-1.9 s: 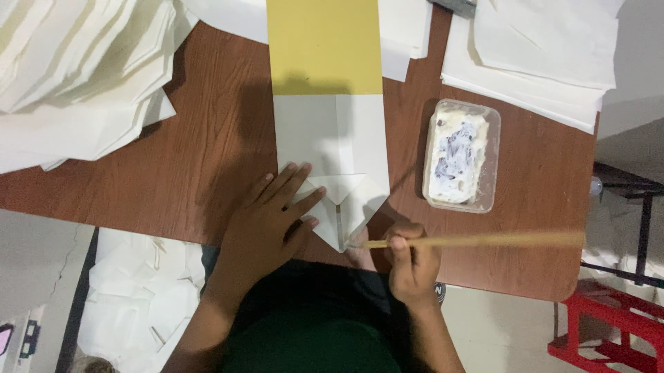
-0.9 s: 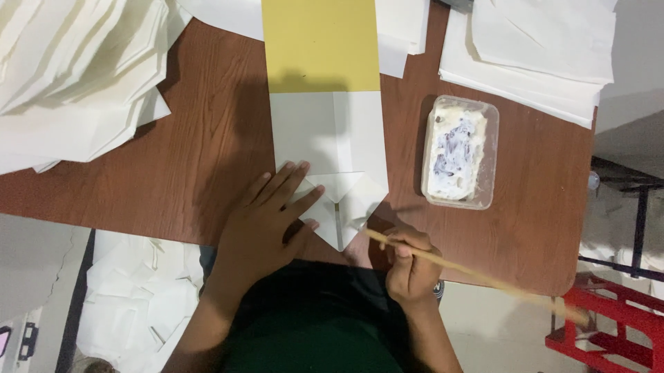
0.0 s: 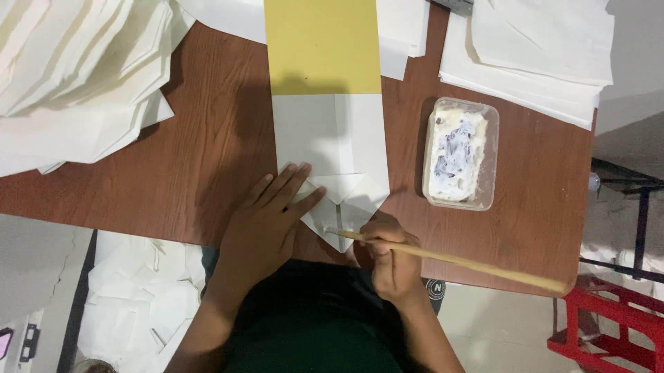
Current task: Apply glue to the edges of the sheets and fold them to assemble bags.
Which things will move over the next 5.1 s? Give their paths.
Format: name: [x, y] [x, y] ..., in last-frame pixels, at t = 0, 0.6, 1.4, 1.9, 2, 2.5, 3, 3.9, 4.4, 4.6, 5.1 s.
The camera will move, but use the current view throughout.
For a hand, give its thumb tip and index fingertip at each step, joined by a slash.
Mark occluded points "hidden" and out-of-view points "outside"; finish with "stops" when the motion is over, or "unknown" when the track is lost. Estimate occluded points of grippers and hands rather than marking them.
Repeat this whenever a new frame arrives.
wooden glue brush: [446, 258] [450, 233] [476, 258] [450, 276] [444, 275] [438, 220] [439, 214] [471, 182] stops
white folded paper bag: [332, 165] [332, 165] [332, 165] [332, 165] [332, 165] [332, 165] [332, 165] [332, 165] [324, 178] [325, 175] [326, 170]
left hand: [288, 216]/[324, 189] [293, 215]/[324, 189] [297, 217]/[320, 193] [388, 236]/[388, 238] [374, 226]/[379, 232] [435, 126]/[438, 133] [344, 189]/[352, 178] [324, 271]/[322, 212] [317, 249]/[313, 225] [315, 243]/[307, 238] [311, 228]/[306, 228]
right hand: [378, 244]/[364, 234] [381, 234]/[373, 241] [442, 249]/[428, 250] [440, 268]/[418, 255] [481, 289]/[446, 257] [472, 267]/[476, 264] [474, 271]/[475, 262] [342, 259]/[347, 262] [347, 241]/[346, 232] [353, 244]/[359, 235] [348, 229]/[359, 224]

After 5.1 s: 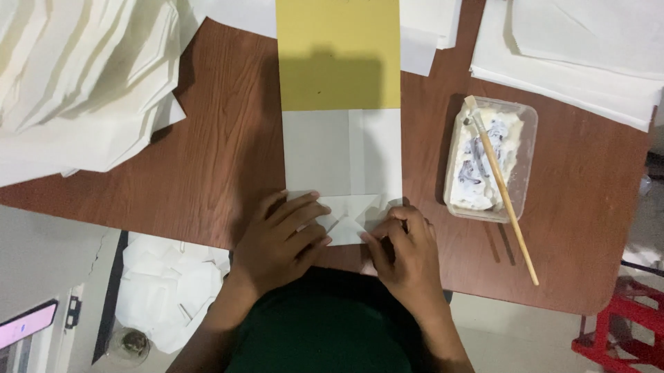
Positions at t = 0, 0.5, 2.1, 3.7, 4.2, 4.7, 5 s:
yellow cardboard template: [340, 104] [340, 104] [334, 172] [312, 223] [312, 223] [336, 231] [335, 222]
white folded paper bag: [343, 177] [344, 178] [350, 265] [438, 263] [332, 254] outside outside
left hand: [327, 235]/[322, 234] [322, 235]/[336, 227] [329, 306]/[337, 310] [301, 286]/[221, 249] [315, 310]/[319, 312] [126, 231]/[169, 251] [15, 188]/[51, 242]
right hand: [365, 235]/[377, 232] [364, 238]/[378, 201] [356, 299]/[351, 314] [414, 322]/[399, 325] unknown

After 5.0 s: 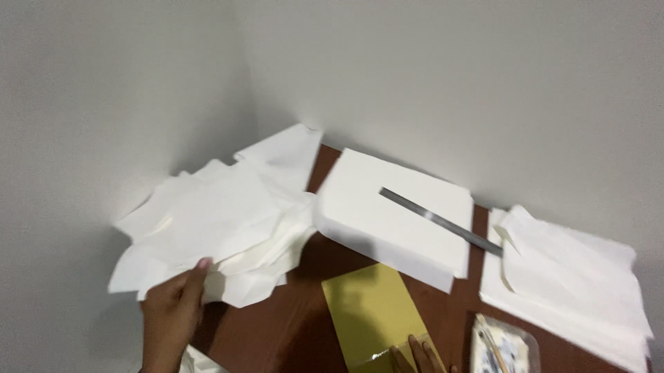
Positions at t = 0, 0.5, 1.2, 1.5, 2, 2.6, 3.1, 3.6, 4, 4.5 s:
yellow cardboard template: [386, 347] [437, 343] [429, 331] [429, 331] [429, 331] [429, 331] [429, 331] [441, 349] outside [458, 342]
white folded paper bag: [202, 223] [242, 194] stops
white paper sheet: [389, 218] [389, 218] [380, 202] [371, 205] [370, 199] [363, 130] [308, 314] [291, 304] [299, 310] [297, 305]
clear plastic glue tub: [505, 352] [517, 352] [518, 329] stops
steel ruler: [441, 222] [441, 222] [441, 222] [441, 222] [421, 224] [423, 214] stops
left hand: [206, 266]/[196, 307] [328, 268]/[352, 247] [352, 239]/[362, 238] [354, 236]/[358, 231] [359, 205]/[362, 203] [374, 197]/[378, 202] outside outside/[317, 351] outside/[355, 366] outside
right hand: outside/[395, 349] outside/[421, 350] outside/[413, 368] [406, 372]/[417, 368] [413, 372]/[425, 348] [427, 362]/[427, 332] outside outside outside outside

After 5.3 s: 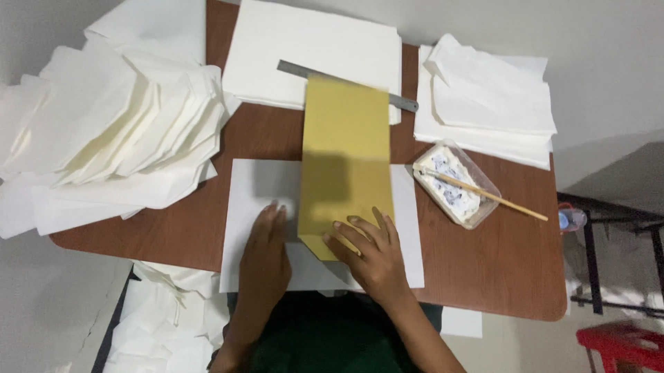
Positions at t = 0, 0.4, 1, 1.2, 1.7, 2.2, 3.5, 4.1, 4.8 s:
yellow cardboard template: [347, 169] [336, 163] [350, 138] [352, 134] [352, 133] [348, 127] stops
white paper sheet: [296, 226] [296, 226] [296, 226] [296, 226] [296, 226] [296, 226] [296, 226] [296, 226] [329, 210]
left hand: [278, 240]/[283, 212] [281, 229]/[278, 206] [293, 214]/[286, 186] [295, 212]/[288, 182] [297, 215]/[289, 185] [295, 215]/[288, 186] [299, 218]/[287, 185] [203, 259]/[196, 259] [334, 273]/[330, 271]
right hand: [338, 245]/[330, 239] [352, 257]/[346, 228] [359, 249]/[351, 220] [361, 246]/[356, 215] [363, 248]/[352, 221] [363, 248]/[351, 223] [364, 248]/[355, 219] [367, 242]/[354, 220] [359, 245]/[369, 204]

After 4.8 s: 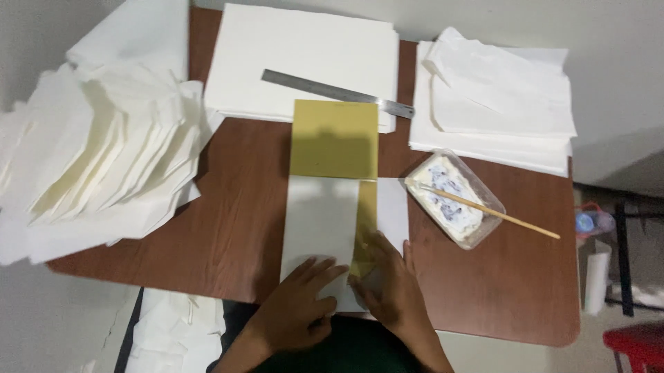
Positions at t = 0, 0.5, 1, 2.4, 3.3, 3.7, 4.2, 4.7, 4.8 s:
left hand: [326, 319]/[322, 316] [335, 281]/[342, 240] [336, 258]/[345, 222] [344, 241]/[348, 199] [333, 195]/[345, 170] [333, 195]/[345, 171] [342, 208]/[345, 171] stops
right hand: [355, 283]/[365, 239] [360, 282]/[350, 249] [362, 269]/[354, 241] [363, 236]/[354, 215] [357, 245]/[341, 225] [305, 326]/[278, 288] [365, 263]/[360, 245] [395, 223]/[419, 206] [394, 216]/[412, 207]

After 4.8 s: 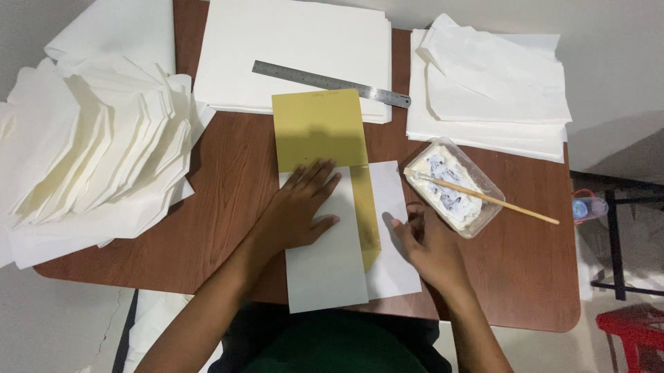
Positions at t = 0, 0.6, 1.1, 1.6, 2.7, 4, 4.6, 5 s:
left hand: [337, 217]/[342, 176] [341, 217]/[340, 173] [335, 208]/[338, 170] [337, 211]/[341, 176] [331, 201]/[344, 174] [323, 195]/[341, 175] [331, 192]/[345, 173] [409, 223]/[426, 164]
right hand: [394, 222]/[411, 212] [382, 238]/[404, 221] [358, 245]/[359, 241] [375, 203]/[375, 180] [359, 234]/[351, 201] [346, 292]/[329, 256] [401, 257]/[393, 250] [528, 229]/[515, 238]

